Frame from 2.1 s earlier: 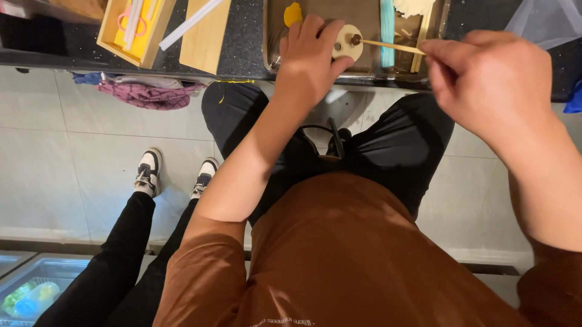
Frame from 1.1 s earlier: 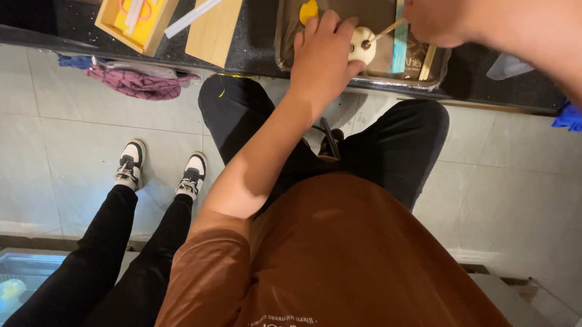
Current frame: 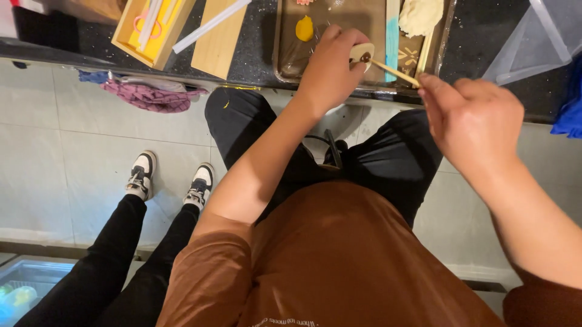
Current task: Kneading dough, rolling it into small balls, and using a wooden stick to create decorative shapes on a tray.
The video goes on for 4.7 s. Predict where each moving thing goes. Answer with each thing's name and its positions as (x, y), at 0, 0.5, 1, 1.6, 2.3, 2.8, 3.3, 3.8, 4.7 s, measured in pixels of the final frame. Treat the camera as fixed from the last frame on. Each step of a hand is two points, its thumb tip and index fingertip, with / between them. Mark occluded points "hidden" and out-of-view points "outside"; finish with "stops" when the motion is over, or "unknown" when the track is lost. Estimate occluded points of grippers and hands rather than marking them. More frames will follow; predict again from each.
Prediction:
cream dough disc with two holes: (360, 54) (367, 51) (370, 55) (372, 58) (371, 57) (378, 60) (377, 61) (369, 58) (366, 53)
wooden stick with ball tip: (400, 74) (401, 85) (395, 87) (398, 88) (400, 89) (402, 88) (399, 90) (400, 89) (385, 93)
left hand: (360, 64)/(366, 50) (375, 59)/(378, 36) (376, 68)/(382, 38) (378, 75)/(382, 42) (363, 68)/(371, 28) (384, 72)/(389, 41) (383, 72)/(388, 42) (380, 71)/(375, 24) (363, 61)/(368, 30)
right hand: (426, 83)/(422, 78) (424, 112)/(422, 99) (415, 114)/(398, 111) (416, 113)/(409, 102) (417, 118)/(416, 102) (422, 117)/(421, 104) (417, 117)/(410, 103) (418, 116)/(411, 103) (400, 123)/(381, 118)

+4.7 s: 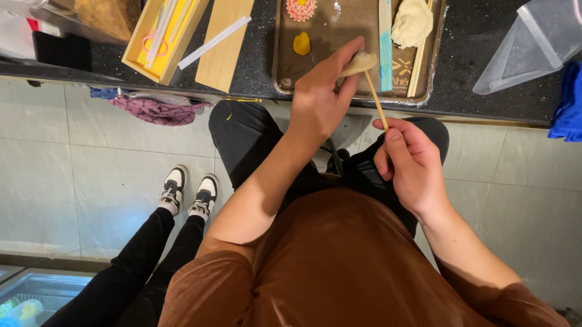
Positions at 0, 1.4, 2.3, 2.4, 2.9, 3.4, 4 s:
cream dough disc with two holes: (358, 64) (356, 62) (360, 69) (362, 70) (353, 79) (367, 94) (359, 94)
wooden stick with ball tip: (377, 102) (384, 103) (395, 105) (399, 103) (388, 111) (408, 120) (407, 115)
left hand: (355, 72)/(358, 44) (359, 67)/(362, 44) (361, 73)/(366, 56) (361, 77)/(363, 54) (342, 66)/(362, 76) (366, 97)/(375, 92) (363, 97)/(369, 89)
right hand: (393, 130)/(375, 126) (393, 130)/(393, 111) (418, 134)/(408, 113) (421, 130)/(412, 109) (418, 132)/(408, 117) (427, 128)/(422, 120) (423, 122)/(419, 113)

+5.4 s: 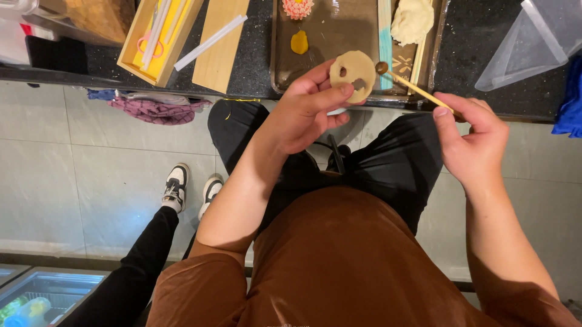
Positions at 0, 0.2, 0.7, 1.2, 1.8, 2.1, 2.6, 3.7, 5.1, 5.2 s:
cream dough disc with two holes: (353, 76) (354, 71) (356, 61) (359, 67) (365, 76) (367, 80) (358, 53) (348, 47) stops
wooden stick with ball tip: (418, 90) (426, 84) (454, 59) (460, 45) (419, 55) (418, 51) (426, 51) (419, 103) (455, 35) (456, 35)
flat yellow dough lump: (299, 43) (299, 43) (299, 43) (299, 43) (299, 43) (299, 43) (299, 43) (299, 43) (305, 45) (312, 44)
left hand: (350, 90)/(356, 62) (349, 86)/(351, 57) (352, 74)/(351, 48) (362, 83)/(351, 53) (373, 91)/(364, 62) (354, 75)/(362, 65) (350, 51)/(355, 42) (383, 80)/(376, 48) (305, 52)/(301, 40) (310, 50)/(309, 43)
right hand: (440, 107)/(438, 97) (444, 106)/(440, 96) (452, 91)/(457, 80) (444, 83)/(446, 74) (380, 87)/(380, 89) (388, 86)/(382, 89) (411, 88)/(398, 95) (418, 123)/(407, 124) (450, 62)/(464, 44) (448, 62)/(463, 43)

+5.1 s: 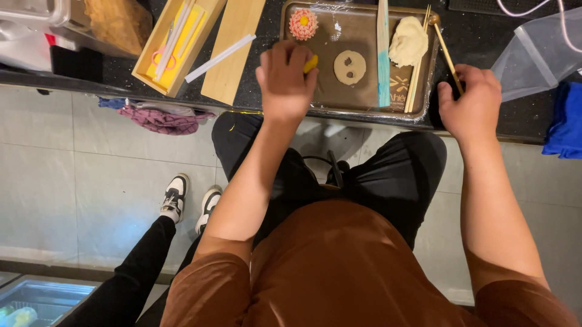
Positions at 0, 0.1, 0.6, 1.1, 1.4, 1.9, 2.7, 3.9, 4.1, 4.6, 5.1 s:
flat yellow dough lump: (310, 64) (317, 62) (338, 80) (357, 114) (353, 111) (332, 85) (306, 65) (300, 67) stops
small yellow dough piece: hidden hidden hidden hidden (390, 95) (383, 100) (388, 111) (369, 121) (367, 125) (361, 136) (360, 126)
left hand: (310, 70)/(306, 58) (315, 68)/(314, 62) (341, 85)/(341, 73) (358, 119)/(357, 99) (354, 115)/(349, 94) (332, 89)/(335, 76) (317, 71)/(312, 56) (366, 127)/(368, 113) (359, 118)/(353, 108) (355, 136)/(352, 116) (355, 126)/(358, 113)
right hand: (445, 84)/(457, 68) (443, 84)/(456, 67) (450, 72)/(458, 59) (359, 114)/(361, 107) (393, 96)/(389, 91) (394, 110)/(392, 96) (389, 113)/(394, 107) (375, 120)/(372, 114) (362, 127)/(364, 111) (357, 136)/(357, 128) (362, 126)/(363, 122)

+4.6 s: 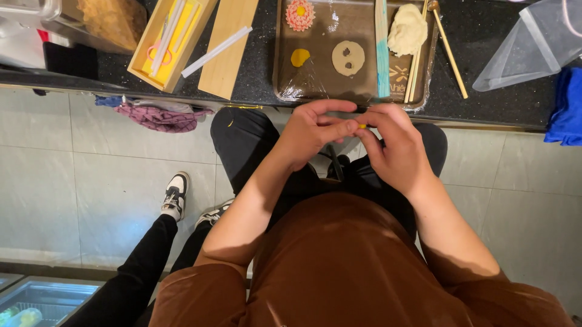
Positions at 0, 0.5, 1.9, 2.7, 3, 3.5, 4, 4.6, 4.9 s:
small yellow dough piece: (362, 126) (360, 116) hidden hidden hidden (320, 144) (326, 132) (341, 52) (342, 51)
left hand: (356, 127)/(353, 108) (355, 117)/(358, 104) (303, 100)/(351, 65) (290, 190)/(281, 103) (286, 137)/(332, 76) (294, 87)/(345, 77) (285, 82)/(333, 70) (294, 97)/(301, 91) (304, 99)/(305, 91)
right hand: (358, 126)/(358, 118) (363, 116)/(364, 112) (318, 165)/(321, 98) (288, 224)/(264, 155) (268, 201)/(251, 131) (364, 122)/(359, 94) (326, 130)/(322, 118) (349, 52)/(339, 30) (350, 46)/(344, 35)

